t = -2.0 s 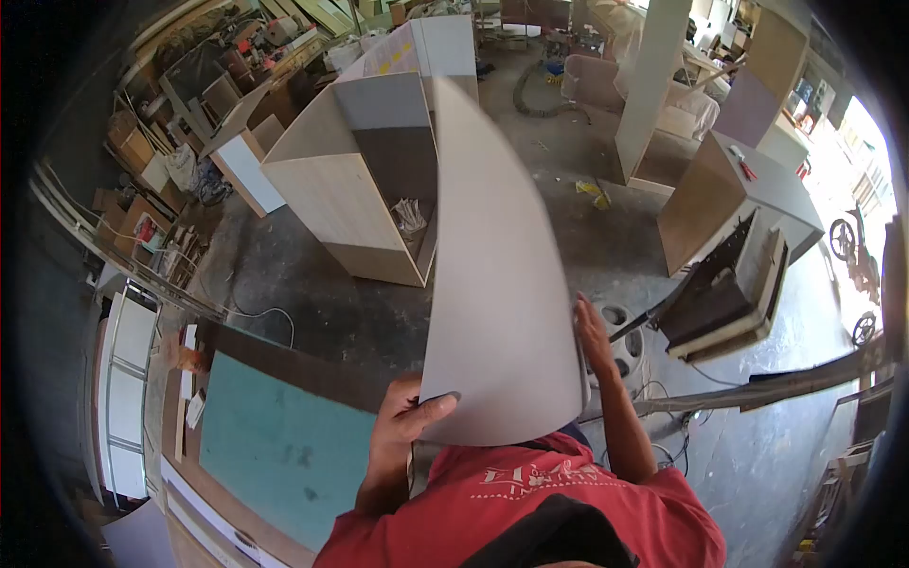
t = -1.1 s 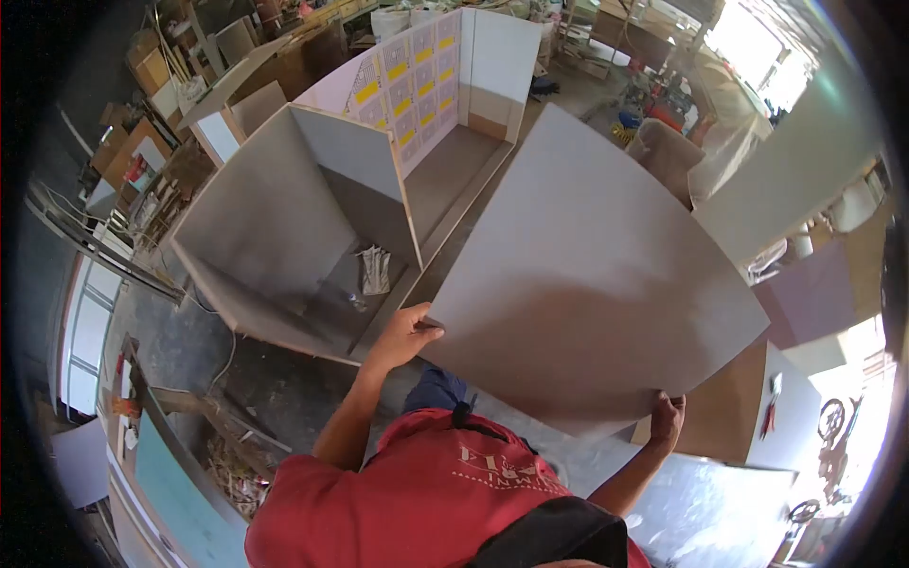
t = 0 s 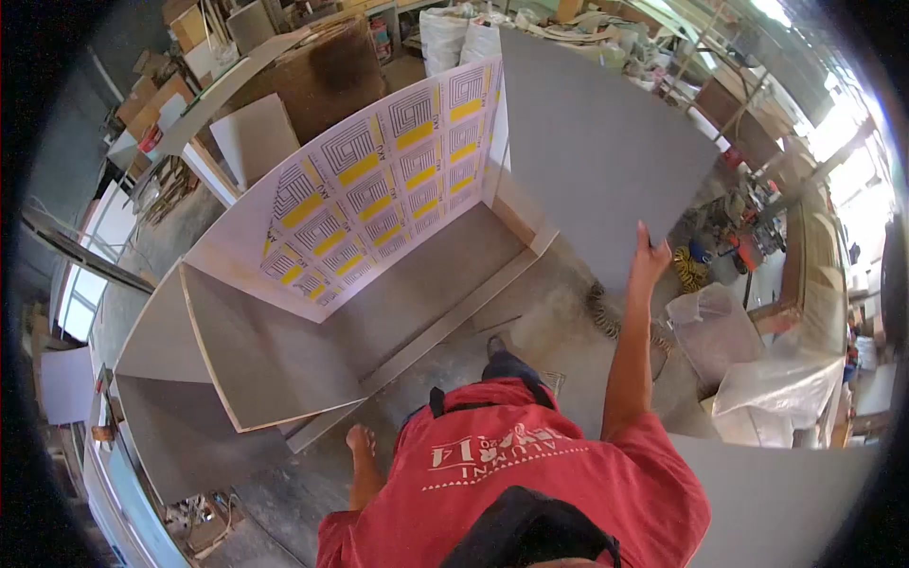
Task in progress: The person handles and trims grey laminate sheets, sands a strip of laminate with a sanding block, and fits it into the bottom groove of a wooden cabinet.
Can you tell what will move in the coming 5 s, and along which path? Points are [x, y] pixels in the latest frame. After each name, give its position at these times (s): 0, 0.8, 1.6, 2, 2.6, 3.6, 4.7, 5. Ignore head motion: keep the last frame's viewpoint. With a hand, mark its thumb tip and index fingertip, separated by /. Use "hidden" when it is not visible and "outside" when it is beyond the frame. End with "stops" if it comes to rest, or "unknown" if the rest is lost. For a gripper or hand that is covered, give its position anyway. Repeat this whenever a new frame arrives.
large grey laminate sheet: [596, 149] [600, 82] [600, 90] [603, 110] [571, 107] [566, 109] [522, 181] [517, 185]
left hand: [365, 424]/[366, 422] [406, 418]/[409, 418] [425, 423]/[422, 418] [430, 412]/[429, 407] [442, 414]/[435, 410] [434, 408]/[427, 406] [391, 256]/[375, 246] [396, 253]/[386, 256]
right hand: [642, 223]/[643, 227] [630, 103]/[632, 102] [632, 105]/[633, 102] [646, 98]/[651, 93] [569, 54]/[572, 43] [566, 48]/[564, 38] [633, 171]/[629, 155] [631, 174]/[628, 165]

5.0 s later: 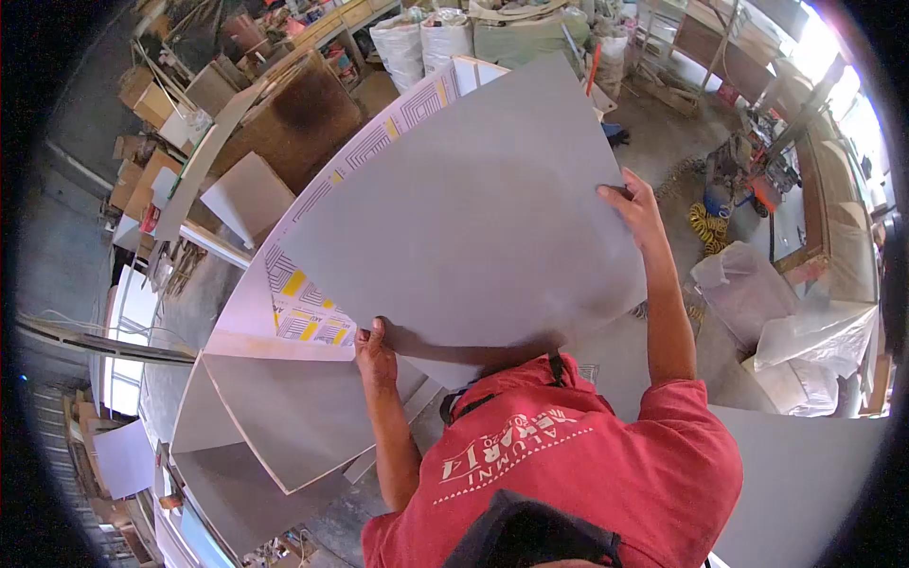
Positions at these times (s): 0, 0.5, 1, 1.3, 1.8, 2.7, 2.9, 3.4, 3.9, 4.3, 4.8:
large grey laminate sheet: [476, 234] [382, 193] [484, 183] [550, 134] [543, 91] [554, 80] [557, 81] [566, 101] [550, 98] [532, 85] [529, 86]
left hand: [379, 324]/[371, 327] [339, 349]/[333, 343] [402, 293]/[401, 286] [445, 335]/[441, 329] [476, 469]/[482, 469] [470, 470]/[463, 467] [469, 464]/[464, 462] [472, 460]/[465, 457] [479, 461]/[472, 458] [514, 472]/[507, 469] [502, 462]/[496, 459]
right hand: [601, 189]/[599, 175] [556, 246]/[542, 252] [592, 209]/[588, 195] [610, 179]/[610, 175] [606, 116]/[608, 112] [591, 78]/[596, 68] [593, 77]/[597, 68] [596, 57]/[605, 41] [520, 22]/outside [491, 5]/outside [483, 8]/outside

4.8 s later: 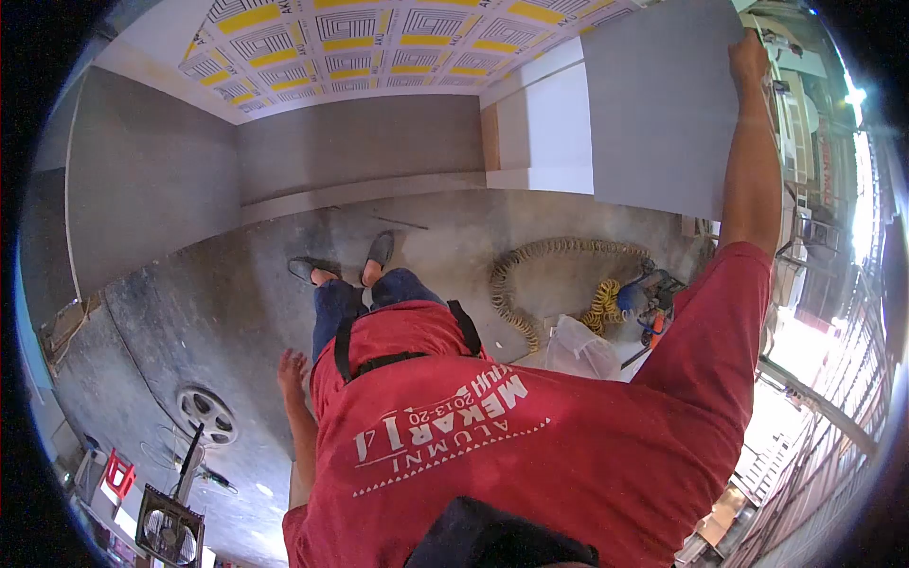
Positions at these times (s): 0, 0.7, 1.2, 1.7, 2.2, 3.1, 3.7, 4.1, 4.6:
large grey laminate sheet: [660, 106] [657, 116] [601, 154] [135, 392] [71, 450] hidden hidden hidden hidden
left hand: [295, 356]/[291, 346] [299, 371]/[295, 360] [278, 377]/[274, 367] [244, 438]/[241, 430] [134, 486]/[125, 467] [76, 463]/[75, 460] unknown
right hand: [733, 41]/[743, 28] [731, 42]/[739, 28] [676, 128]/[700, 108] [152, 416]/[134, 385] [63, 432]/[53, 412] unknown

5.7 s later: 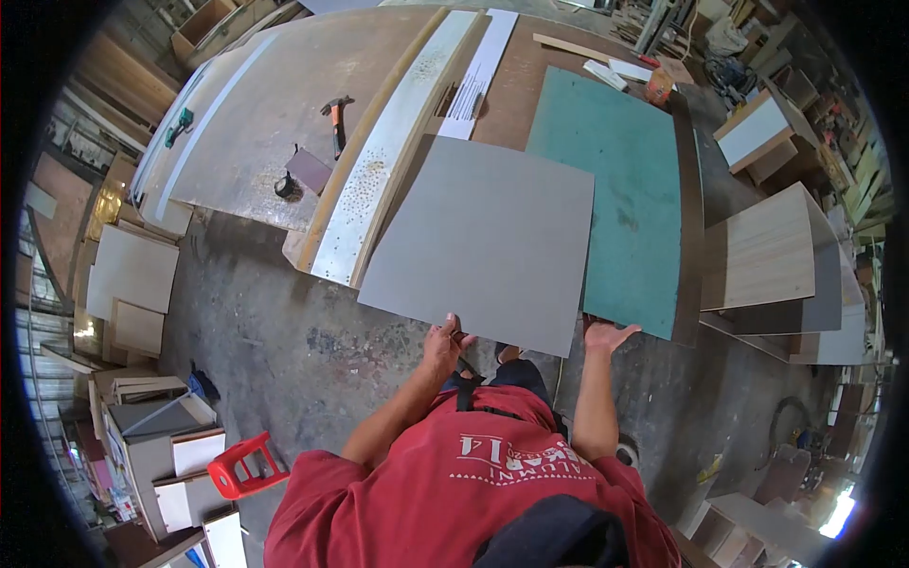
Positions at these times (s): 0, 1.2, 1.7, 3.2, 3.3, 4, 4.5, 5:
large grey laminate sheet: [487, 241] [486, 229] [505, 230] [511, 188] [504, 228] [471, 269] [474, 255] [479, 239]
left hand: [451, 312]/[456, 317] [426, 322]/[435, 322] [454, 308]/[471, 278] [337, 263]/[318, 244] [351, 297]/[345, 287] [384, 362]/[397, 330] [382, 334]/[398, 308] [380, 316]/[394, 293]
right hand: [641, 327]/[620, 303] [528, 338]/[515, 322] [530, 334]/[518, 316] [663, 306]/[652, 303] [637, 306]/[629, 305] [553, 344]/[570, 319] [503, 361]/[507, 325] [506, 349]/[488, 334]

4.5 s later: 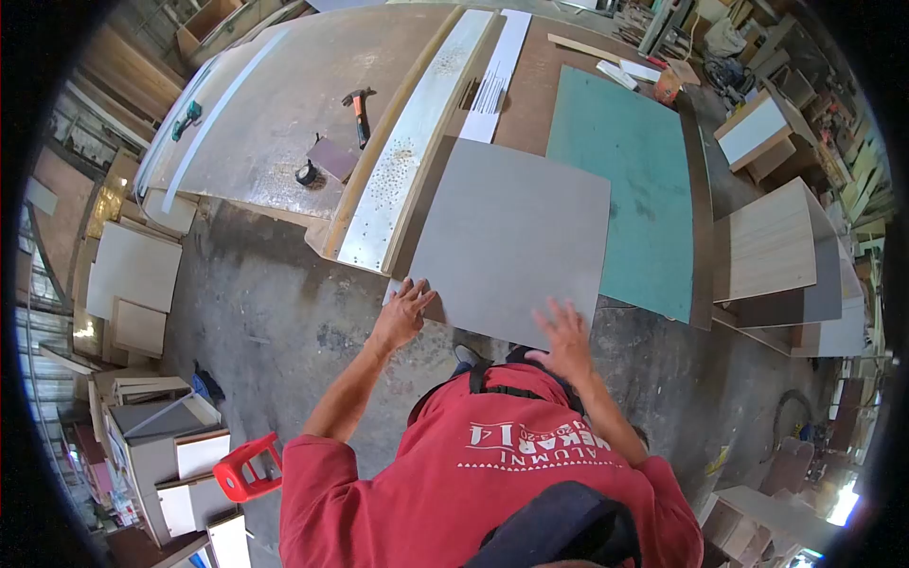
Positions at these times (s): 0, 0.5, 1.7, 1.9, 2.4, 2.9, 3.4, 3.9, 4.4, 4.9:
large grey laminate sheet: [511, 239] [516, 223] [536, 165] [536, 155] [543, 122] [548, 102] [550, 92] [557, 91] [580, 131] [599, 194]
narrow grey laminate strip: hidden hidden hidden hidden hidden hidden hidden [501, 63] [500, 32] [390, 58]
left hand: [416, 319]/[433, 292] [414, 301]/[429, 278] [430, 210]/[436, 200] [436, 196]/[442, 186] [450, 153]/[456, 146] [462, 124]/[465, 119] [468, 112]/[470, 107] [471, 102]/[472, 99] [458, 50]/[460, 47] [314, 93]/[311, 99]
right hand: [541, 342]/[545, 305] [541, 331]/[525, 316] [561, 242]/[546, 229] [563, 224]/[550, 215] [572, 174]/[557, 170] [576, 146]/[562, 139] [576, 132]/[563, 127] [576, 128]/[563, 124] [601, 176]/[590, 163] [651, 290]/[673, 286]

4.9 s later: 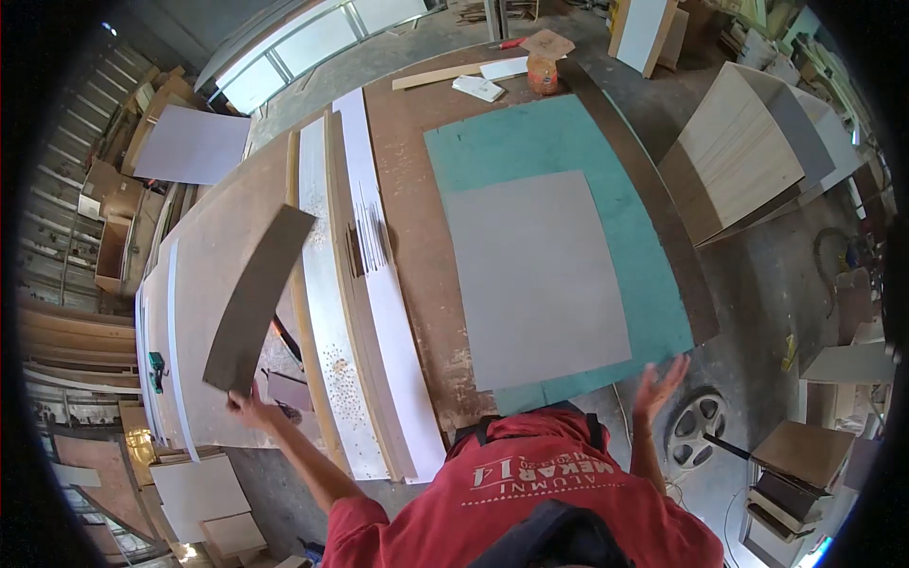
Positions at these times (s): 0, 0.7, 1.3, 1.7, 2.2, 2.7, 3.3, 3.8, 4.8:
large grey laminate sheet: [537, 277] [537, 277] [537, 277] [537, 277] [537, 277] [537, 277] [540, 280] [610, 440] [780, 371]
narrow grey laminate strip: [256, 295] [235, 401] [252, 444] [341, 475] [437, 532] [393, 488] [357, 460] [456, 411] [788, 403]
left hand: [229, 391]/[231, 390] [265, 505]/[263, 495] [281, 543]/[279, 532] [316, 566]/[310, 556] [366, 563]/[362, 557] [342, 567]/[342, 551] [318, 552]/[308, 535] [350, 521]/[351, 491] [782, 388]/[800, 351]
right hand: [640, 365]/[661, 350] [686, 350]/[666, 330] [626, 372]/[597, 355] [559, 455]/[541, 443] [527, 499]/[522, 480] [517, 401]/[540, 364] [487, 400]/[491, 389] [672, 537]/[673, 535] [806, 415]/[809, 415]

